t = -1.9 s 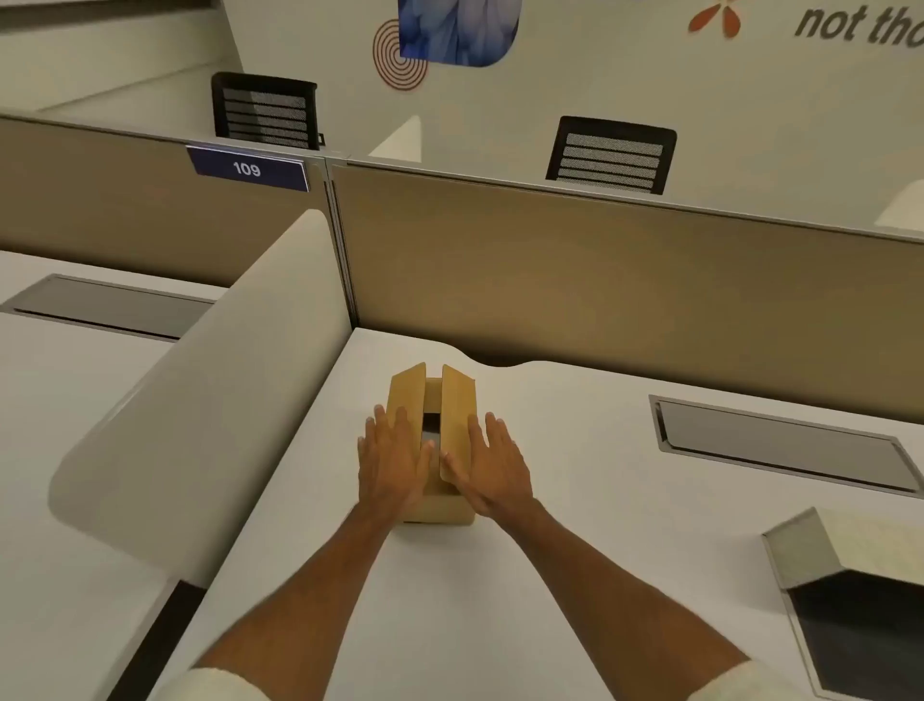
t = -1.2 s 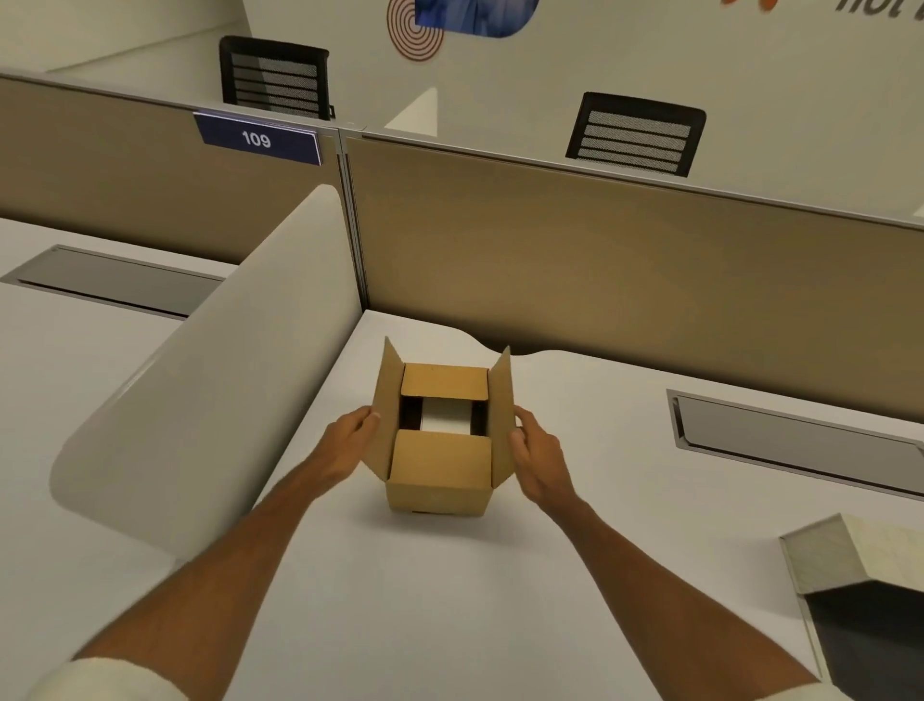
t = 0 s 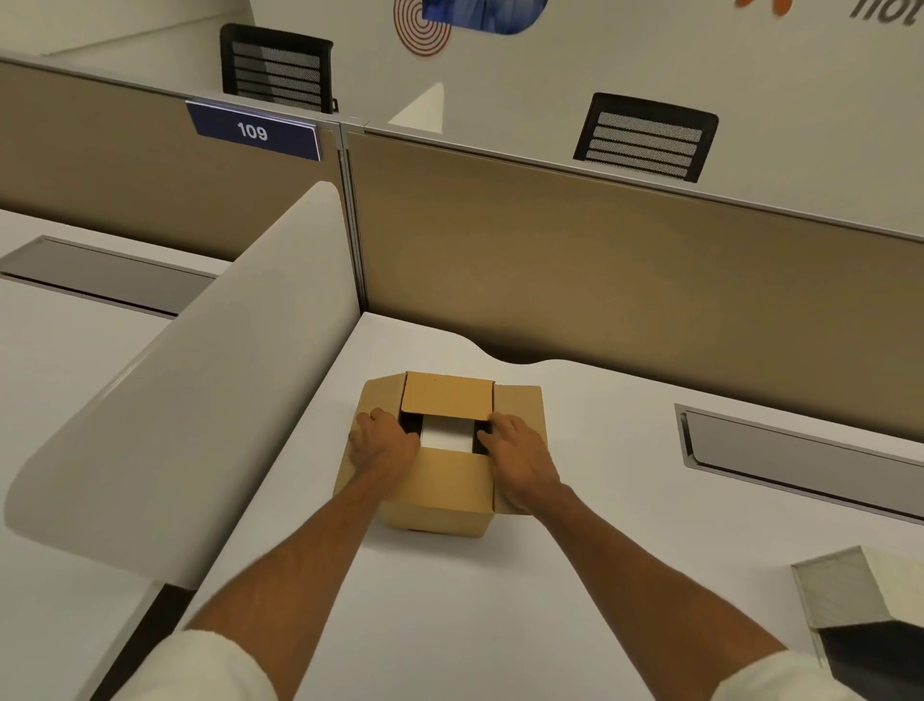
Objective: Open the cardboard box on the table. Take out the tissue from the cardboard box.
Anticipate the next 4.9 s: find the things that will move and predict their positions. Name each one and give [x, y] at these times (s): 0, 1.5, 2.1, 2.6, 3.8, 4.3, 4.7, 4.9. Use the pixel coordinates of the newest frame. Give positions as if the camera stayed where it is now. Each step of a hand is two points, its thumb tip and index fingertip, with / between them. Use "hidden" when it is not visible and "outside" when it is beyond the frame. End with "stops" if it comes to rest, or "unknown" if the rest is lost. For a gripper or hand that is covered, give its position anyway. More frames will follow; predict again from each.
brown cardboard box: [445, 454] [448, 457] [450, 458] [449, 459] [450, 460] [442, 445] [425, 436] [425, 436]
stack of white tissues: [446, 437] [446, 437] [441, 447] [431, 445] [435, 429] [580, 424] [817, 494] outside
left hand: [412, 435]/[382, 424] [415, 536]/[383, 423] [414, 536]/[385, 422] [415, 535]/[383, 421] [416, 533]/[385, 419] [464, 423]/[455, 417] [672, 450]/[667, 476] [795, 537]/[737, 521]
right hand: [484, 435]/[481, 427] [453, 399]/[474, 383] [433, 451]/[459, 454] [414, 451]/[441, 456] [424, 419]/[452, 418] [546, 397]/[550, 394] [723, 451]/[707, 449] [808, 491]/[796, 488]

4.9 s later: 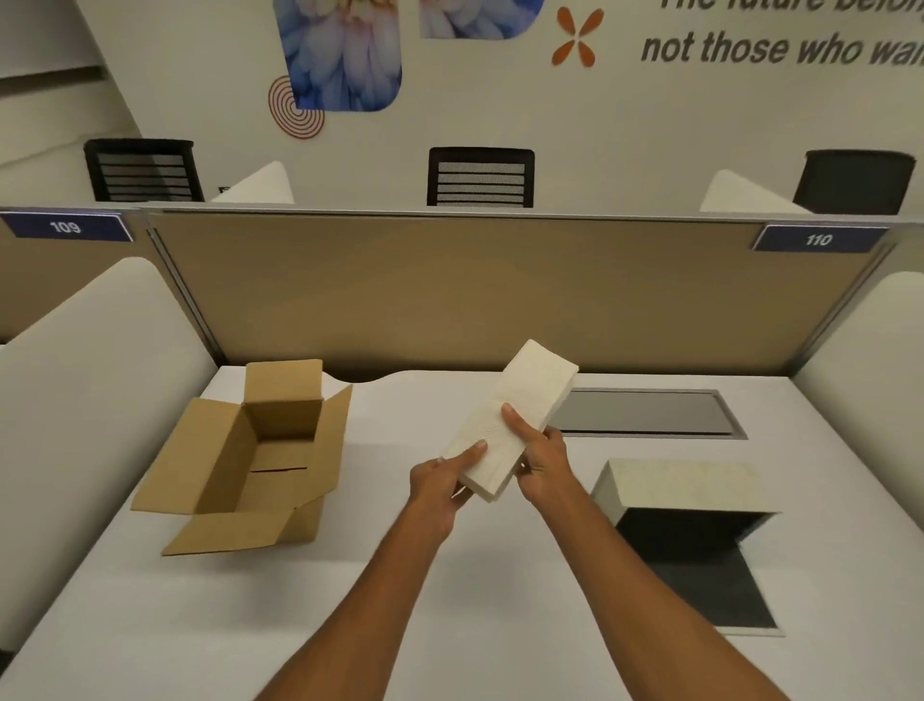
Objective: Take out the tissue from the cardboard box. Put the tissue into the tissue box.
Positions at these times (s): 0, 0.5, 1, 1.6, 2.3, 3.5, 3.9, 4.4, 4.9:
stack of white tissues: [510, 419] [612, 484] [667, 555] [708, 573] [703, 576] [702, 576] [719, 576] [702, 577] [699, 577]
left hand: [491, 450]/[475, 454] [570, 505]/[549, 494] [623, 549]/[593, 541] [671, 560]/[623, 560] [666, 564]/[622, 565] [659, 560]/[616, 558] [711, 575]/[659, 524] [655, 618]/[649, 540] [656, 613]/[650, 536]
right hand: [498, 413]/[520, 419] [665, 452]/[654, 453] [724, 533]/[723, 529] [758, 561]/[773, 572] [753, 566]/[771, 574] [752, 563]/[765, 576] [742, 586]/[746, 526] [764, 630]/[723, 538] [759, 621]/[718, 540]

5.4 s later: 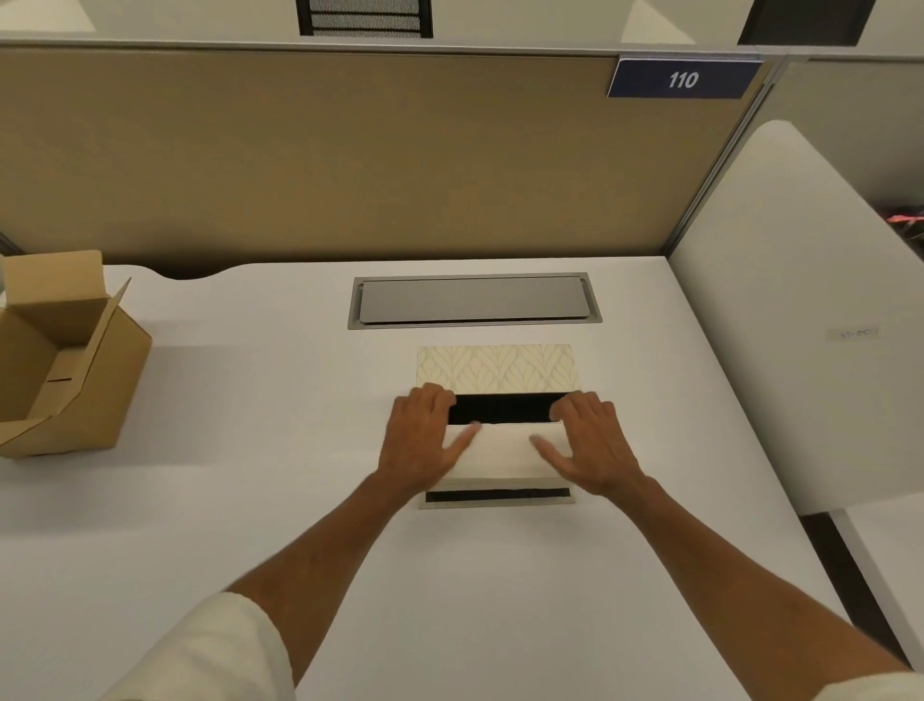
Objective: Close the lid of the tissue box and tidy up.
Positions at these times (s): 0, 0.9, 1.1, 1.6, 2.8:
cream patterned tissue box: [497, 393] [500, 407] [501, 424] [499, 440] [501, 454]
left hand: [477, 422]/[450, 402] [411, 398]/[413, 424] [410, 415]/[416, 445] [406, 421]/[423, 466] [431, 475]/[426, 486]
right hand: [534, 436]/[553, 416] [574, 401]/[585, 408] [578, 411]/[589, 434] [581, 424]/[584, 459] [572, 469]/[575, 490]

